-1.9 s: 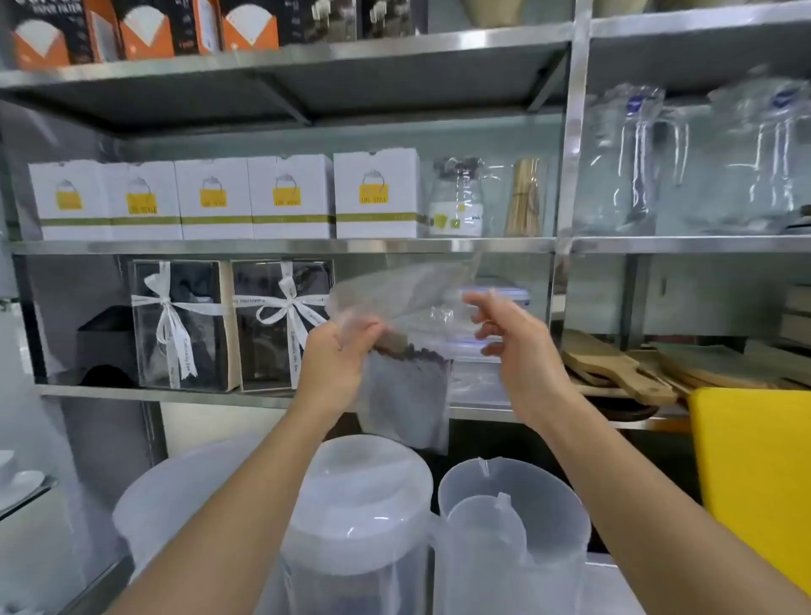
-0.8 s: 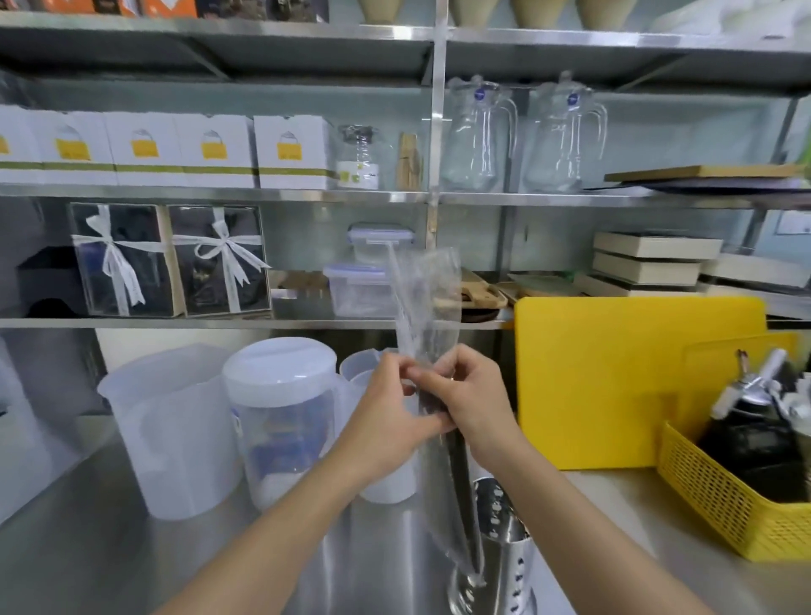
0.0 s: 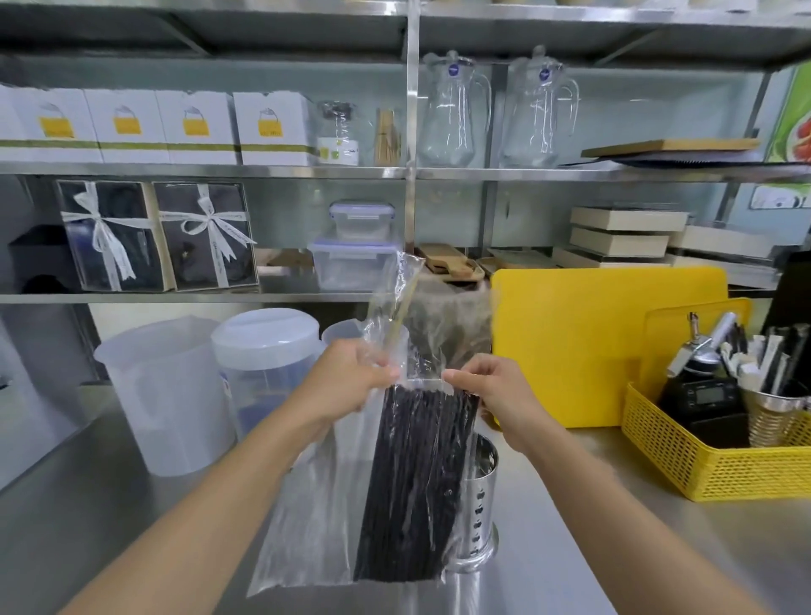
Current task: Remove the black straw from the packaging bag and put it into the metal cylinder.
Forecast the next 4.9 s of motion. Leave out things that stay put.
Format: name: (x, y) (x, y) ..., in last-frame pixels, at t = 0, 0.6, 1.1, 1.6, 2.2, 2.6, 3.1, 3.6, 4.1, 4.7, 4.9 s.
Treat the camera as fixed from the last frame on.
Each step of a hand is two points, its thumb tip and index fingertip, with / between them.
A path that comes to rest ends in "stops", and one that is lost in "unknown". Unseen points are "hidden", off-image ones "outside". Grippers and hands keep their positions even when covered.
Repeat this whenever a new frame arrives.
clear plastic packaging bag: (395, 431) (382, 361) (446, 377) (415, 359) (410, 369) (437, 343) (458, 342) (478, 346) (504, 357) (576, 375) (606, 379)
large bundle of black straws: (416, 482) (414, 441) (454, 469) (420, 467) (403, 482) (462, 440) (482, 432) (483, 450) (510, 455) (562, 479) (587, 479)
left hand: (405, 365)/(396, 357) (395, 311)/(396, 318) (384, 309)/(312, 236) (359, 258)/(346, 271) (338, 272)/(336, 276) (324, 294)/(315, 294) (353, 293)/(345, 290) (371, 355)/(360, 352) (381, 357)/(338, 321) (563, 314)/(559, 306) (579, 304)/(577, 310)
right hand: (439, 368)/(468, 384) (371, 393)/(393, 315) (445, 361)/(449, 353) (529, 330)/(467, 364) (493, 457)/(490, 446) (534, 380)/(534, 382) (576, 376)/(570, 387) (583, 394)/(582, 402) (601, 396)/(592, 398) (665, 414)/(658, 417) (696, 404)/(681, 415)

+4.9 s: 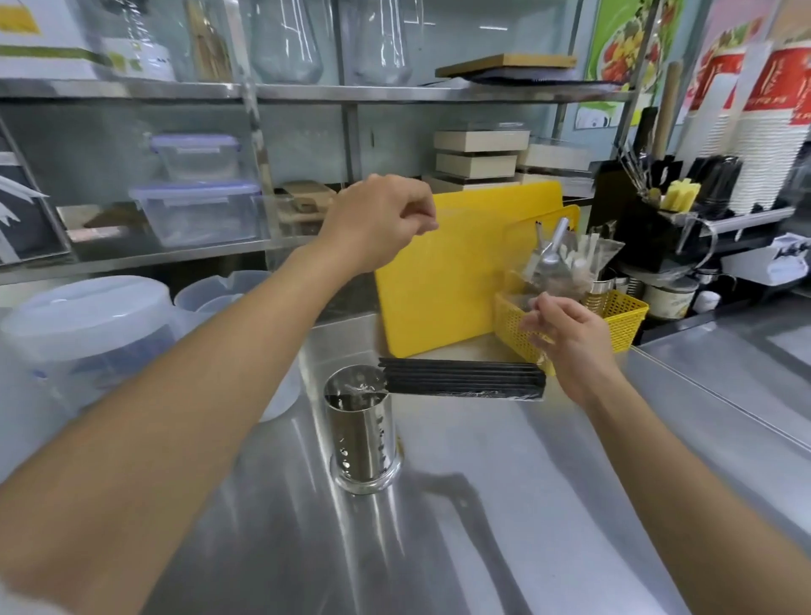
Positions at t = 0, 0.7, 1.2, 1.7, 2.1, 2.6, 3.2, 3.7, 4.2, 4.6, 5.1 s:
clear plastic packaging bag: (469, 285) (465, 284) (441, 288) (422, 292) (415, 281) (355, 286) (306, 311) (315, 314) (296, 298) (298, 287) (292, 283)
large bundle of black straws: (463, 378) (479, 360) (463, 348) (451, 353) (447, 344) (423, 324) (386, 331) (386, 332) (369, 331) (373, 331) (358, 381)
left hand: (436, 215)/(435, 222) (450, 217)/(443, 225) (362, 254)/(361, 259) (348, 260)/(349, 265) (331, 265)/(329, 271) (269, 318)/(274, 320) (259, 330)/(259, 323) (256, 334)/(263, 333) (231, 324)/(238, 327) (224, 304)/(231, 306) (224, 307)/(231, 308)
right hand: (540, 293)/(530, 305) (537, 298)/(546, 303) (518, 281)/(521, 285) (513, 313)/(509, 285) (507, 287)/(504, 278) (446, 243)/(441, 236) (373, 243)/(366, 239) (419, 255)/(415, 254) (393, 221)/(402, 225) (400, 196)/(409, 203) (387, 188)/(401, 193)

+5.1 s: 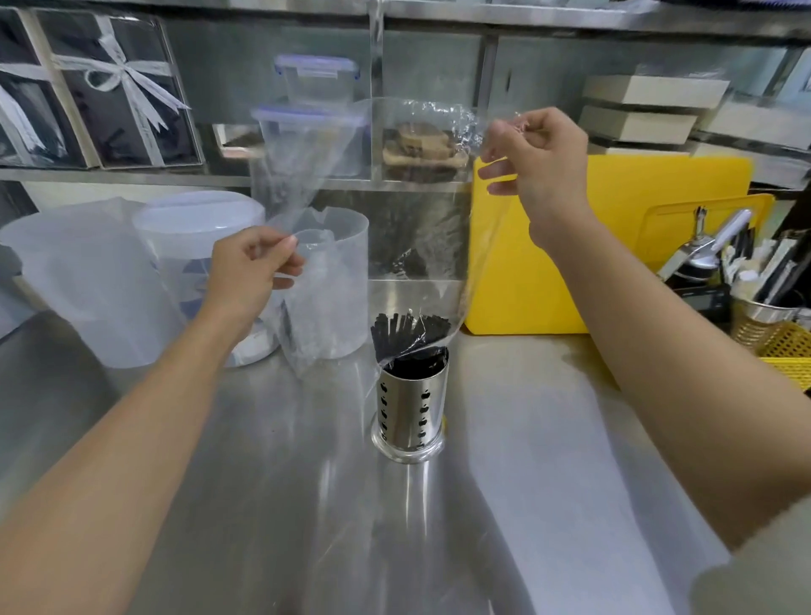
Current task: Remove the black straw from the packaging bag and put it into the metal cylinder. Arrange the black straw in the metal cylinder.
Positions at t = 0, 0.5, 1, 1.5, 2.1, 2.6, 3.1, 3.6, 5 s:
clear plastic packaging bag: (374, 228) (376, 203) (440, 135) (552, 415) (583, 564) (574, 506) stops
left hand: (291, 237)/(296, 240) (272, 205)/(276, 207) (331, 141)/(334, 149) (489, 369)/(471, 360) (529, 494)/(520, 488) (506, 434)/(496, 420) (386, 309)/(392, 313) (419, 322)/(415, 299) (429, 320)/(426, 305)
right hand: (495, 125)/(511, 132) (484, 195)/(491, 185) (604, 92)/(628, 75) (669, 324)/(691, 324) (687, 493)/(687, 480) (608, 403)/(612, 401) (468, 314)/(464, 313) (417, 310)/(416, 303) (418, 308)/(413, 305)

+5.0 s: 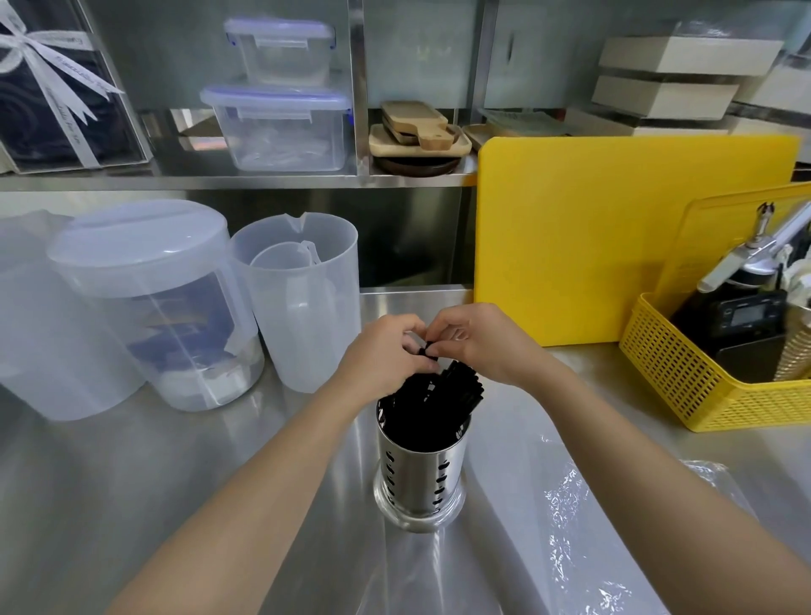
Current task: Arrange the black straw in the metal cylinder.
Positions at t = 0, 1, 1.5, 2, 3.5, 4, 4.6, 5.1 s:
small bunch of black straws: (422, 358) (425, 327) (499, 306) hidden hidden hidden hidden hidden
left hand: (442, 364)/(436, 343) (367, 275)/(362, 271) (379, 310)/(382, 311) (388, 348)/(387, 345) (414, 378)/(411, 373) (408, 362)/(412, 358) (411, 360)/(409, 349) (419, 360)/(429, 349)
right hand: (427, 349)/(421, 347) (418, 349)/(413, 277) (476, 277)/(481, 311) (411, 355)/(424, 370) (403, 363)/(403, 364) (406, 358)/(405, 359) (409, 356)/(409, 357) (405, 339)/(410, 338)

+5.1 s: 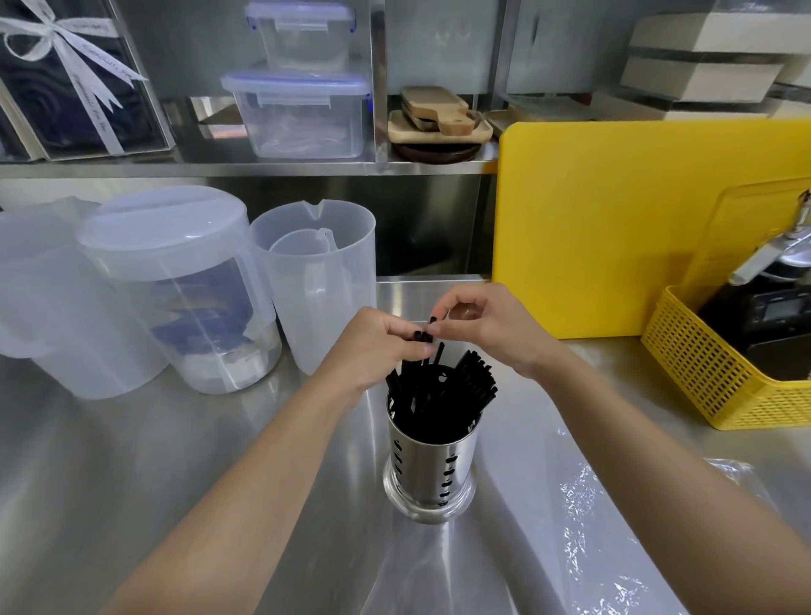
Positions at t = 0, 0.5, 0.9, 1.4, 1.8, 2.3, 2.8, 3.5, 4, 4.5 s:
small bunch of black straws: (422, 355) (399, 312) (392, 283) (474, 295) hidden hidden hidden hidden hidden hidden
single black straw: hidden hidden hidden hidden hidden hidden (402, 303) (488, 290) hidden hidden
left hand: (436, 348)/(446, 336) (397, 267)/(402, 255) (318, 238)/(314, 238) (390, 310)/(392, 322) (406, 327)/(408, 327) (435, 347)/(425, 329) (394, 230)/(394, 238) (392, 320)/(389, 329) (398, 328)/(384, 318) (646, 494)/(617, 427)
right hand: (422, 326)/(427, 326) (443, 292)/(432, 274) (434, 338)/(424, 262) (485, 246)/(489, 275) (417, 372)/(443, 368) (484, 327)/(485, 340) (467, 323)/(465, 319) (510, 251)/(502, 274) (456, 328)/(467, 336) (646, 446)/(664, 400)

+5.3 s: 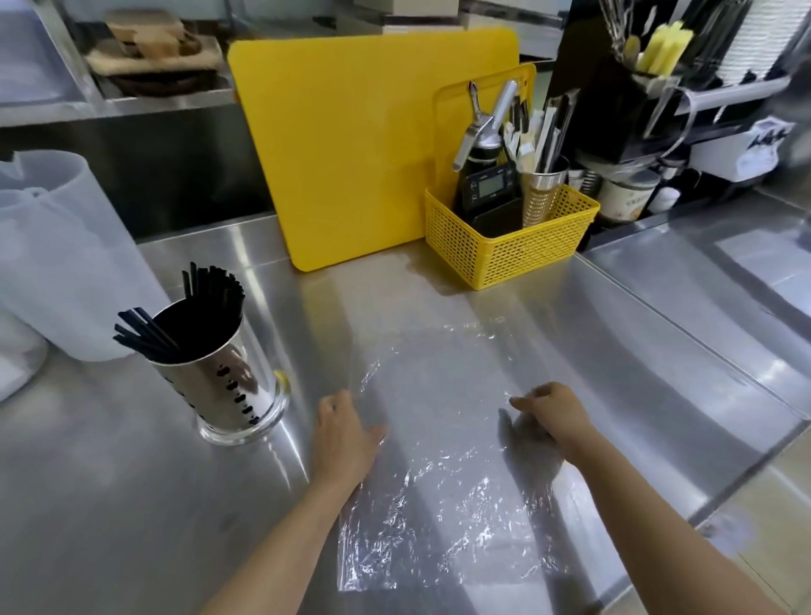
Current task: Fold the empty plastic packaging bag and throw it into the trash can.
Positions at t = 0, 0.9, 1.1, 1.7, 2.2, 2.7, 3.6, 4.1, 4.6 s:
clear plastic packaging bag: (444, 457) (446, 391) (442, 450) (437, 474) (416, 389) (411, 419) (411, 499) (395, 478) (404, 597)
left hand: (386, 424)/(353, 399) (343, 395)/(360, 385) (323, 412)/(350, 410) (364, 419)/(346, 376) (325, 336)/(326, 336) (375, 415)/(371, 418) (328, 418)/(343, 402) (350, 450)/(336, 440) (330, 536)/(344, 530)
right hand: (509, 401)/(521, 405) (533, 386)/(527, 379) (538, 390)/(538, 400) (508, 382)/(496, 364) (467, 386)/(465, 362) (464, 397)/(464, 388) (479, 424)/(467, 424) (451, 431)/(439, 414) (482, 511)/(472, 508)

